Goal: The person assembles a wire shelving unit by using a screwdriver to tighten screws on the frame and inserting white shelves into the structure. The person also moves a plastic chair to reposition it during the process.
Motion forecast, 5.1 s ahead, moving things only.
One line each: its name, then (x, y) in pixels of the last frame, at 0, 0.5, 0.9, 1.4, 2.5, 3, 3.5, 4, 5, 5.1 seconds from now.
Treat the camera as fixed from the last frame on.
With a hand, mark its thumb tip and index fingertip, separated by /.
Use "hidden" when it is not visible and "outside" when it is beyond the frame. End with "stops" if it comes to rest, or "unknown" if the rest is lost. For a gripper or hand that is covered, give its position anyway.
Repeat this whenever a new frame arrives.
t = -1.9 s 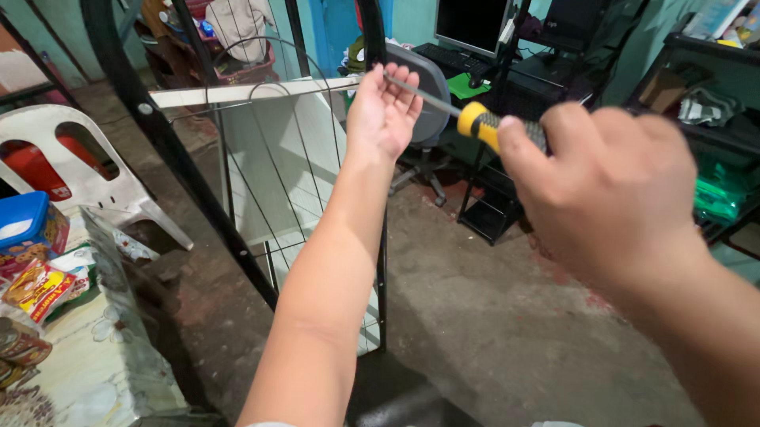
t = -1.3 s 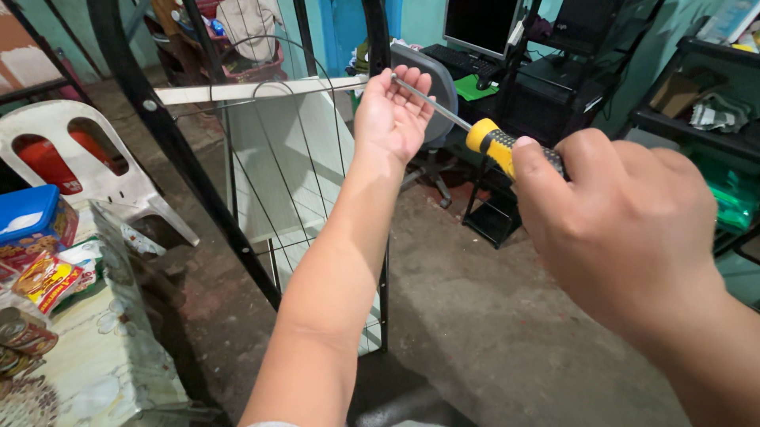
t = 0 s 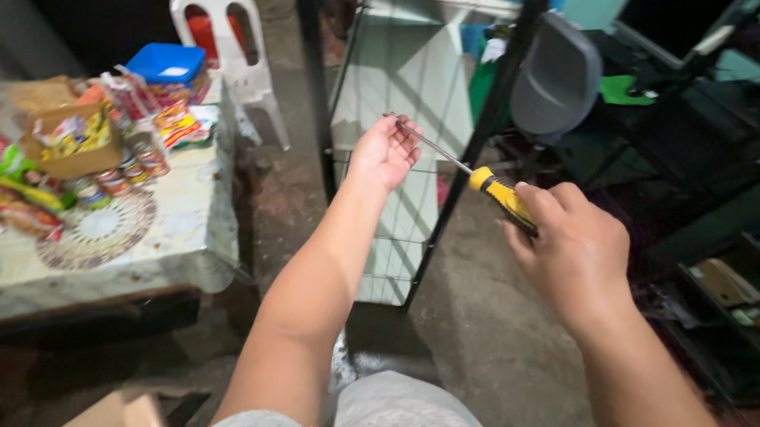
yellow and black screwdriver: (482, 179) (348, 195) (250, 219) (199, 229) (187, 223) (189, 223) (220, 212) (298, 202) (395, 114) (387, 108)
small metal screw: (392, 117) (292, 150) (234, 198) (184, 225) (151, 217) hidden hidden hidden hidden hidden
left hand: (393, 118)/(402, 120) (292, 149)/(298, 150) (227, 194)/(231, 196) (183, 224)/(186, 224) (156, 233)/(150, 228) (161, 233)/(156, 229) (180, 213)/(181, 213) (268, 163)/(270, 155) (340, 3)/(353, 6) outside/(364, 6)
right hand: (506, 227)/(520, 188) (369, 232)/(375, 207) (266, 246)/(272, 228) (213, 249)/(221, 234) (197, 239)/(206, 224) (201, 240)/(210, 224) (230, 235)/(243, 220) (306, 234)/(323, 216) (392, 172)/(421, 144) (383, 163)/(413, 133)

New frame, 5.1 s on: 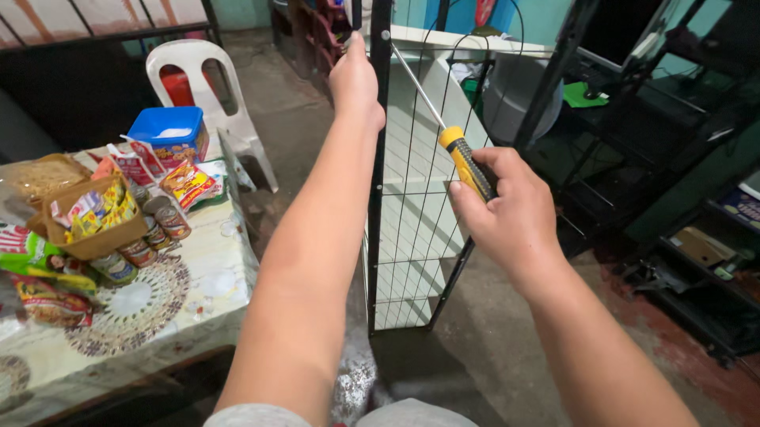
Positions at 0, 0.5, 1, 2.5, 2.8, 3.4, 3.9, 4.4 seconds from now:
yellow and black screwdriver: (451, 138) (434, 123) (430, 120) (419, 101) (427, 78) (411, 72) (403, 66) (404, 90)
left hand: (355, 34)/(375, 49) (362, 13)/(389, 32) (367, 9)/(393, 32) (376, 13)/(398, 19) (375, 8)/(395, 19) (385, 7)/(402, 25) (381, 8)/(405, 24) (383, 4)/(404, 15)
right hand: (455, 187)/(477, 156) (437, 171)/(460, 144) (432, 169)/(454, 141) (444, 158)/(432, 128) (415, 112)/(471, 50) (414, 118)/(446, 92) (382, 105)/(429, 57) (424, 147)/(424, 122)

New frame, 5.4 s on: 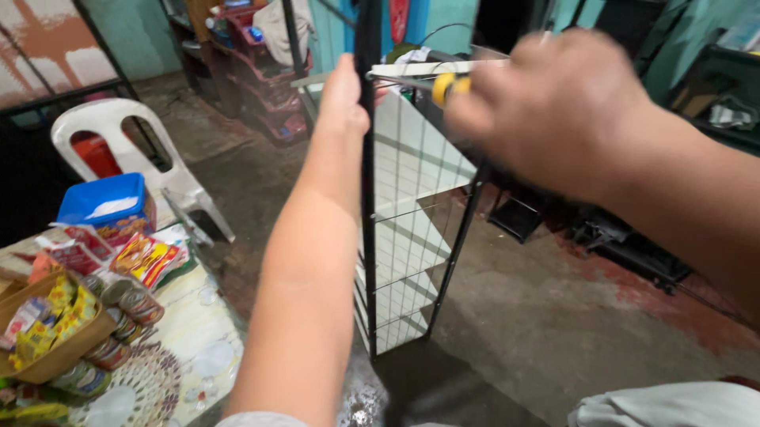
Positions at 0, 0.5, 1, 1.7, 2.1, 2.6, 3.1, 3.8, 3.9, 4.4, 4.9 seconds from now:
yellow and black screwdriver: (445, 89) (444, 106) (449, 95) (443, 113) (449, 89) (456, 83) (453, 106) (453, 111) (456, 104) (454, 110) (454, 97)
right hand: (502, 126)/(480, 97) (468, 135)/(458, 119) (474, 127)/(502, 66) (479, 146)/(502, 136) (468, 127)/(510, 70) (494, 120)/(510, 70) (488, 147)/(484, 124) (501, 153)/(472, 121) (495, 150)/(503, 96) (493, 135)/(511, 114) (488, 146)/(498, 101)

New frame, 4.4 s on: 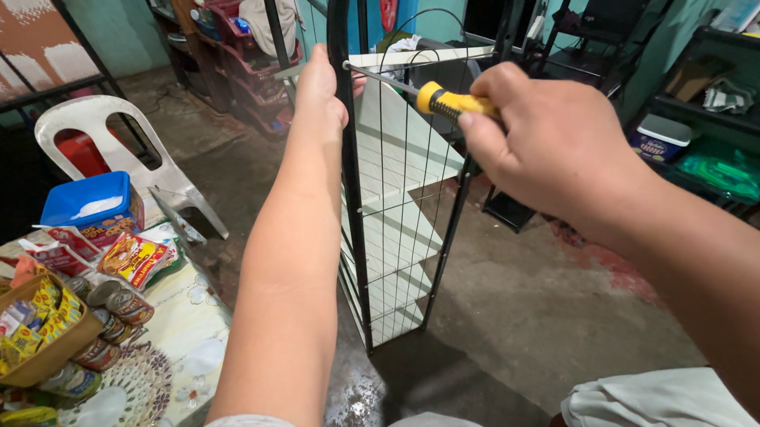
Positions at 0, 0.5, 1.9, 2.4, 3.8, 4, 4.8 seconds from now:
yellow and black screwdriver: (430, 97) (424, 83) (446, 91) (443, 90) (435, 90) (438, 93) (435, 118)
white shelf panel: (406, 57) (402, 57) (403, 61) (392, 67) stops
left hand: (325, 42)/(350, 55) (324, 42)/(348, 54) (320, 47)/(345, 59) (314, 47)/(338, 57) (306, 45)/(336, 58) stops
right hand: (470, 122)/(490, 99) (462, 134)/(468, 85) (476, 134)/(513, 77) (468, 133)/(490, 73) (473, 121)/(497, 88) (474, 137)/(473, 121) (469, 164)/(472, 122)

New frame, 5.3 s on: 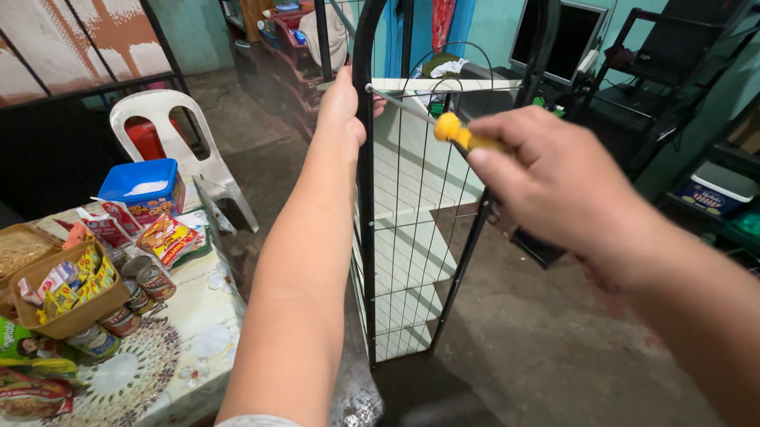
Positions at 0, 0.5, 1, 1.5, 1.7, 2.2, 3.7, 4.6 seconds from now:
right hand: (478, 159)/(475, 131) (463, 148)/(478, 117) (456, 172)/(489, 133) (490, 177)/(480, 151) (501, 183)/(474, 149) (470, 191)/(489, 146) (498, 191)/(471, 152) (490, 173)/(485, 142)

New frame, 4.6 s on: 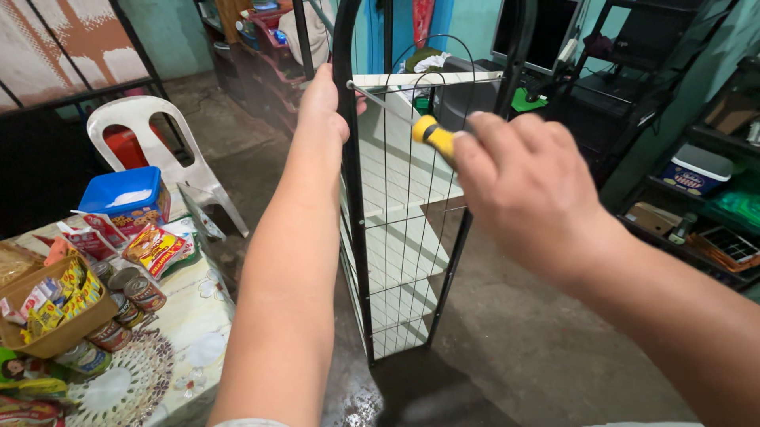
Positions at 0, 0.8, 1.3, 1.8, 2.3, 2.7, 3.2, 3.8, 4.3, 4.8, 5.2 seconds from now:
yellow and black screwdriver: (425, 129) (418, 131) (414, 125) (421, 124) (425, 142) (436, 158) (460, 168) (470, 170) (474, 160) (487, 157) (496, 171)
white shelf panel: (412, 79) (410, 82) (382, 136) (387, 142) (389, 148) stops
left hand: (331, 60)/(351, 69) (331, 59)/(347, 69) (336, 94)/(346, 98) (323, 111)/(337, 121) (324, 104)/(332, 109) (345, 77)/(362, 97) (343, 80)/(348, 82) (336, 86)/(342, 89) (342, 86)/(349, 88) (348, 73)/(354, 85) (364, 133)/(378, 140)
right hand: (470, 167)/(463, 135) (469, 179)/(445, 150) (443, 173)/(447, 141) (450, 171)/(460, 138) (454, 192)/(461, 163) (462, 206)/(465, 184) (482, 212)/(494, 192) (490, 209)/(507, 188) (491, 201)/(517, 176) (504, 200)/(531, 175) (515, 214)/(543, 189)

